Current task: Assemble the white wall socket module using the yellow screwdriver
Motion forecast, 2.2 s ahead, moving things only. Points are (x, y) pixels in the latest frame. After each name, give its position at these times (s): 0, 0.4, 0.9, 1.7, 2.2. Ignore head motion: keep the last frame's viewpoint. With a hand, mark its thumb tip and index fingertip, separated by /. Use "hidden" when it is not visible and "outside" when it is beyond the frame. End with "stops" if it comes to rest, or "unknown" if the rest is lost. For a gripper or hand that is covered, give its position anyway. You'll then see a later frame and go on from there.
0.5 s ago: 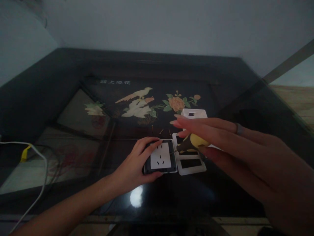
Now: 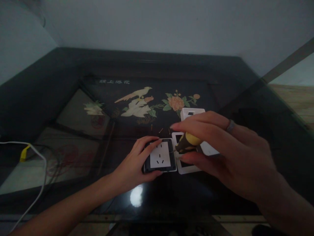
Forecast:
yellow and black screwdriver: (188, 141) (180, 155) (187, 138) (186, 134) (190, 131)
right hand: (184, 147)/(172, 129) (184, 153)/(166, 149) (181, 142)/(173, 129) (180, 135)/(173, 126) (187, 134)/(180, 123)

